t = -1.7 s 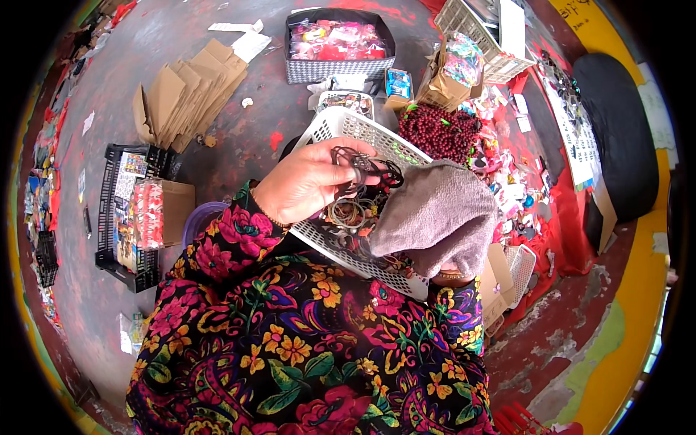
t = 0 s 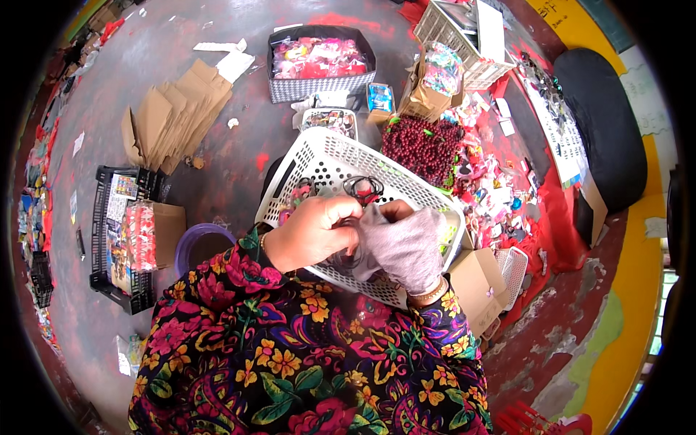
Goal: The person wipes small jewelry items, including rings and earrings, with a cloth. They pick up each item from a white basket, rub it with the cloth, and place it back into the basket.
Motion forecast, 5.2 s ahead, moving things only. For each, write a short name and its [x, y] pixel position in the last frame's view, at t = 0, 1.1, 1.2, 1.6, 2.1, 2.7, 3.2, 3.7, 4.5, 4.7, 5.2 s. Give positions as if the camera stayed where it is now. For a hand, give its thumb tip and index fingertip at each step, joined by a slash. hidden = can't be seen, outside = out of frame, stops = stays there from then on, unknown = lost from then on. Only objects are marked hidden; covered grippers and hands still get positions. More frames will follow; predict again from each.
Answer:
mauve cleaning cloth: [402, 245] [406, 241] [411, 233] [405, 239] [407, 250] [411, 243] [410, 240] [410, 243] [410, 238] [409, 244] [410, 234]
bunch of black hair ties with small charms: [355, 225] [365, 229] [363, 219] [337, 190] [366, 200] [375, 214] [380, 216] [382, 223] [369, 214] [363, 221] [362, 197]
left hand: [359, 236]/[362, 229] [363, 224]/[370, 221] [354, 202]/[362, 201] [343, 175]/[352, 185] [355, 190]/[365, 179] [370, 218]/[374, 196] [371, 210]/[376, 216] [370, 223]/[374, 225] [366, 223]/[371, 220] [368, 234]/[373, 232] [356, 187]/[367, 184]
right hand: [373, 237]/[370, 210] [381, 228]/[383, 210] [385, 216]/[389, 206] [383, 203]/[381, 195] [378, 234]/[373, 215] [394, 233]/[395, 211] [397, 227]/[393, 219] [385, 224]/[377, 209] [376, 218]/[381, 196] [377, 231]/[378, 213] [402, 202]/[385, 195]

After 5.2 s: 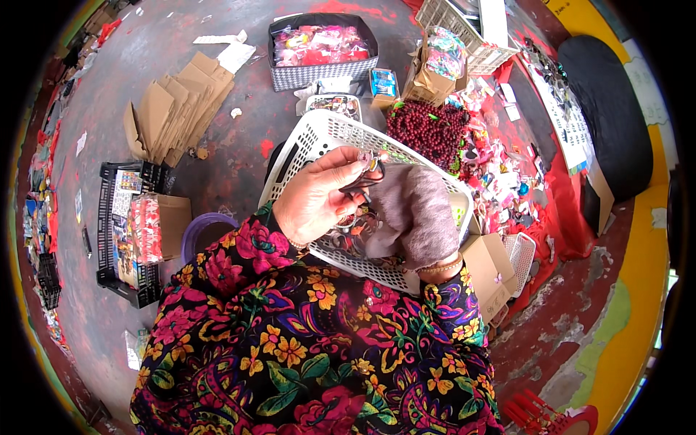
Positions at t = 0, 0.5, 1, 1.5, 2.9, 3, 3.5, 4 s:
bunch of black hair ties with small charms: [365, 176] [364, 200] [373, 199] [368, 198] [370, 182] [375, 187] [380, 195] [380, 193]
left hand: [359, 166]/[370, 163] [365, 178]/[376, 182] [388, 210]/[389, 193] [376, 208]/[378, 203] [369, 188]/[368, 189] [371, 196]/[370, 194] stops
right hand: [406, 181]/[389, 175] [422, 191]/[414, 185] [387, 218]/[388, 198] [384, 214]/[381, 198] [373, 194]/[376, 193] [370, 206]/[368, 203] [376, 232]/[372, 213] [376, 243]/[381, 218]

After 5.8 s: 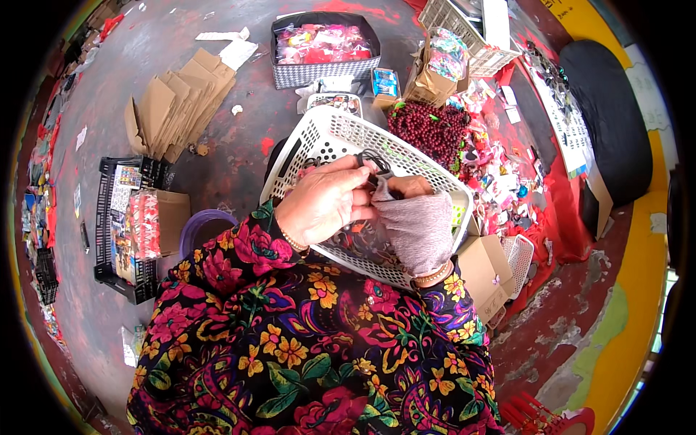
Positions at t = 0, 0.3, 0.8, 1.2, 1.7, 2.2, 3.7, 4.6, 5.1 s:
mauve cleaning cloth: [418, 228] [416, 221] [414, 224] [418, 214] [420, 222] [424, 219] [421, 220] [429, 227] [420, 234]
bunch of black hair ties with small charms: [373, 172] [373, 166] [391, 197] [362, 170] [395, 182] [383, 186] [372, 199] [304, 144] [294, 143]
left hand: [366, 170]/[379, 172] [360, 162]/[367, 165] [383, 195]/[397, 186] [364, 163]/[370, 161] [388, 196]/[393, 183] [381, 192]/[382, 183] [379, 206]/[384, 197] [303, 142]/[317, 133] [287, 136]/[292, 136]
right hand: [384, 204]/[386, 186] [399, 210]/[401, 193] [370, 235]/[382, 201] [389, 219]/[398, 197] [392, 223]/[407, 216] [416, 188]/[406, 175] [389, 198]/[388, 180] [397, 221]/[407, 194] [395, 230]/[398, 212]

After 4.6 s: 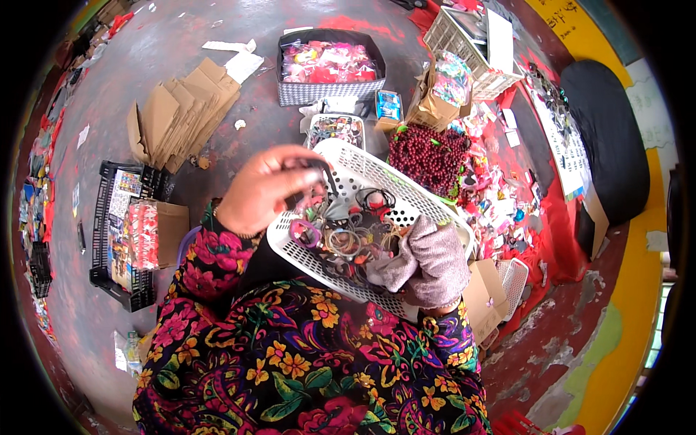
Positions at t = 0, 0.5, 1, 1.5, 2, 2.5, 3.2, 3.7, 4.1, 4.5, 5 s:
mauve cleaning cloth: [428, 261] [419, 266] [419, 268] [431, 259] [420, 292] [418, 284] [417, 280] [423, 260] [419, 249] [418, 253] [417, 256]
bunch of black hair ties with small charms: [311, 177] [297, 165] [328, 154] hidden hidden hidden hidden hidden hidden hidden hidden
left hand: [311, 176]/[324, 167] [291, 157]/[295, 158] [329, 147]/[327, 146] [280, 120]/[286, 129] [340, 216]/[361, 209] [381, 200]/[376, 193] [374, 193]/[385, 182] [358, 189]/[368, 180] [361, 190]/[369, 185] [365, 196]/[376, 194] [374, 202]/[387, 199]
right hand: [397, 254]/[408, 229] [394, 261]/[399, 244] [401, 264]/[403, 249] [421, 237]/[434, 223] [377, 297]/[376, 279] [376, 279]/[392, 261] [376, 283]/[383, 273] [438, 218]/[408, 239] [436, 209]/[414, 227] [418, 221]/[406, 226] [393, 242]/[392, 229]

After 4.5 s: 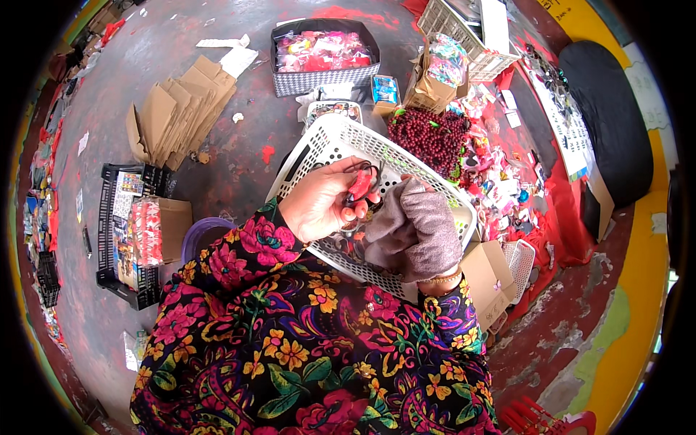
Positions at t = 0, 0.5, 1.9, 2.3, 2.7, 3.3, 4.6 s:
black hair ties with red star and bead: [361, 185] [366, 189] [401, 203] [398, 206] [396, 205] [375, 205] [361, 160]
left hand: [358, 173]/[370, 170] [368, 179]/[381, 174] [379, 208]/[392, 195] [392, 193]/[394, 205] [394, 207]/[396, 206] [386, 217]/[385, 222] [350, 153]/[366, 150]
right hand: [414, 195]/[403, 202] [390, 218]/[388, 204] [414, 198]/[402, 192] [392, 218]/[398, 205] [399, 218]/[407, 206] [389, 216]/[392, 200] [386, 213]/[391, 201]

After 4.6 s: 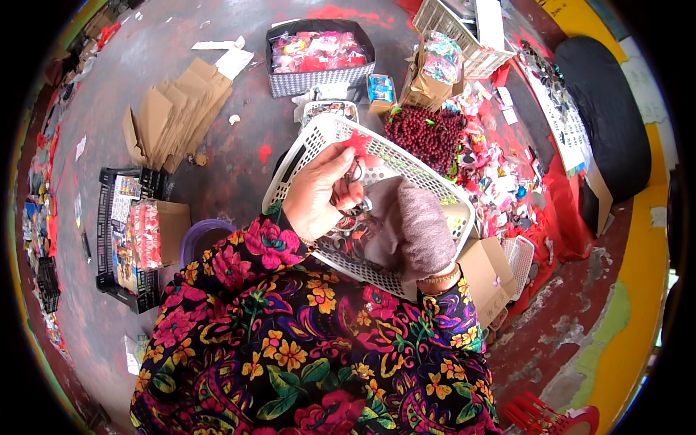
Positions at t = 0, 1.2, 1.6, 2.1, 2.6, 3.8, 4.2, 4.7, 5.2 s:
black hair ties with red star and bead: [357, 158] [371, 179] [378, 194] [371, 186] [378, 196] [371, 179] [347, 197] [361, 181] [378, 202]
left hand: [345, 151]/[362, 148] [370, 189]/[373, 171] [391, 216]/[390, 189] [383, 205]/[383, 183] [383, 213]/[389, 191] [369, 187]/[380, 177] [350, 153]/[359, 177] [357, 162]/[383, 170] [383, 224]/[389, 232]
right hand: [383, 211]/[387, 199] [385, 217]/[391, 208] [394, 215]/[394, 215] [393, 213]/[391, 198] [400, 205]/[400, 197] [406, 208]/[401, 204] [397, 217]/[393, 216] [420, 196]/[412, 204] [381, 212]/[378, 198]

